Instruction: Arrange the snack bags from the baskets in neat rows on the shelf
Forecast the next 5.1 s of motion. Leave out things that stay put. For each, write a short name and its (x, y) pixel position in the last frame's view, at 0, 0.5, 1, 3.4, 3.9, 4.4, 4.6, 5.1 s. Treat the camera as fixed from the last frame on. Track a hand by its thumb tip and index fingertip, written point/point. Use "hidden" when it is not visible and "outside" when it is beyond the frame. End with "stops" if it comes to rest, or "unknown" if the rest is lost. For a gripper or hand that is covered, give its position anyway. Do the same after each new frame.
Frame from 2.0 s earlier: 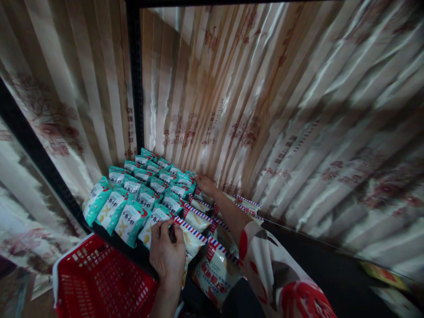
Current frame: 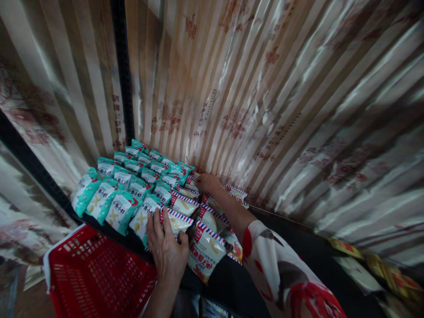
left hand: (176, 230)/(165, 207) (176, 229)/(165, 208) (176, 228)/(165, 208) (215, 249)/(202, 223) (215, 249)/(205, 223) (243, 295)/(250, 271) (252, 315)/(264, 293) (236, 290)/(244, 264)
right hand: (196, 183)/(198, 182) (200, 174)/(201, 176) (198, 170)/(196, 178) (239, 184)/(235, 182) (227, 176)/(220, 179) (272, 219)/(257, 213) (270, 229)/(251, 220) (263, 224)/(249, 215)

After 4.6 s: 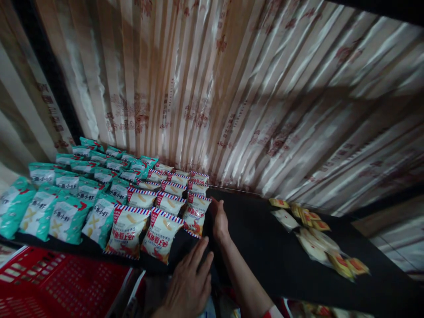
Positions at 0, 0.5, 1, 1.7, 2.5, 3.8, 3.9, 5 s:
white and red snack bag with striped edges: hidden hidden hidden (228, 314) (226, 272) (196, 224) stops
left hand: (202, 272)/(211, 252) (194, 258)/(200, 235) (197, 258)/(200, 240) outside (218, 292)/(217, 270) (190, 265)/(190, 237) (190, 265)/(190, 236) (187, 260)/(188, 235)
right hand: (221, 200)/(210, 197) (216, 198)/(209, 193) (220, 197)/(210, 193) outside/(234, 307) (241, 286)/(233, 265) (194, 238)/(196, 225) (196, 238)/(197, 225) (205, 198)/(206, 198)

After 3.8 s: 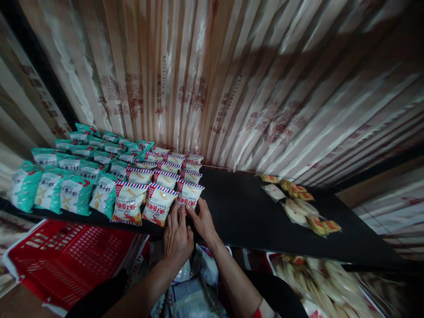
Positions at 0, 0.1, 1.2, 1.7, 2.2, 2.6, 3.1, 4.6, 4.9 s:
right hand: (189, 206)/(190, 196) (190, 206)/(191, 197) (199, 175)/(201, 175) (201, 170)/(201, 172) (208, 172)/(204, 178) (201, 175)/(200, 180) (203, 174)/(205, 180) (193, 195)/(195, 189) (193, 196)/(195, 189)

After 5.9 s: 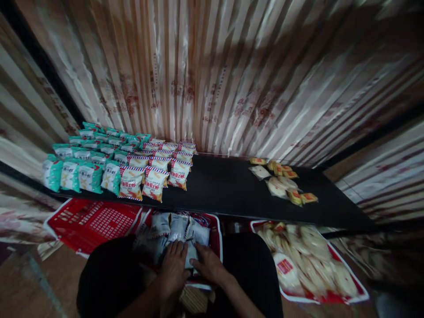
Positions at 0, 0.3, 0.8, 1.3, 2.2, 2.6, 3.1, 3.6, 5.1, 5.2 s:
white and red snack bag with striped edges: (189, 254) (190, 252) (192, 248) (187, 241) (183, 235) (187, 196) (179, 184) (178, 186) (176, 180) (176, 180)
left hand: (187, 267)/(188, 245) (185, 258)/(187, 244) (182, 247)/(186, 241) (179, 243)/(180, 234) (178, 213)/(178, 217) (179, 221)/(178, 204) (160, 211)/(162, 196) (161, 208)/(160, 193) (155, 187)/(144, 177) (155, 187)/(145, 176)
right hand: (194, 261)/(193, 245) (195, 259)/(192, 243) (202, 239)/(206, 250) (200, 233)/(204, 253) (185, 244)/(183, 235) (186, 204)/(190, 198) (177, 192)/(182, 186) (181, 188)/(184, 181) (172, 194)/(174, 180) (173, 194)/(174, 180)

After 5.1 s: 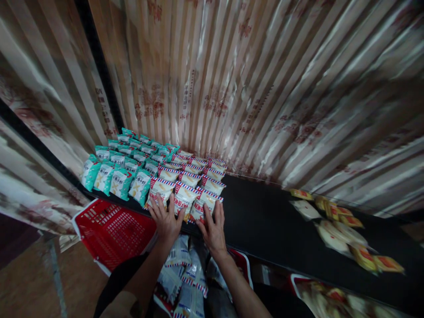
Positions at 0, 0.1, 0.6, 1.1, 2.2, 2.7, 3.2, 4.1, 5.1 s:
left hand: (182, 209)/(172, 195) (182, 208)/(173, 194) (184, 207)/(175, 193) (183, 207)/(173, 193) (108, 189)/(96, 179) (112, 177)/(104, 167) (113, 175)/(107, 166) (107, 178)/(101, 168) (172, 291)/(182, 271)
right hand: (200, 221)/(204, 205) (200, 220)/(205, 205) (200, 218)/(205, 203) (199, 219)/(205, 203) (135, 219)/(123, 206) (117, 198)/(115, 183) unknown

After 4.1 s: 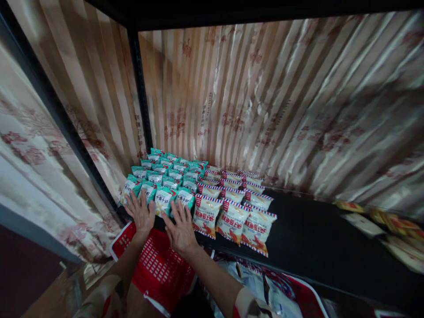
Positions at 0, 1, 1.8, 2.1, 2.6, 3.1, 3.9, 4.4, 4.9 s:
white and red snack bag with striped edges: hidden outside outside outside (379, 309) (390, 316) (307, 208) (281, 190) (276, 190)
left hand: (151, 202)/(143, 191) outside/(254, 316) outside outside/(321, 316) (374, 308)/(348, 295) (397, 311)/(372, 286) (316, 233)/(309, 217) (291, 213)/(284, 199) (287, 211)/(280, 199)
right hand: (169, 228)/(163, 213) (256, 308)/(245, 300) outside outside outside outside/(394, 301) (313, 216)/(306, 219) (285, 197)/(282, 198) (281, 195)/(279, 191)

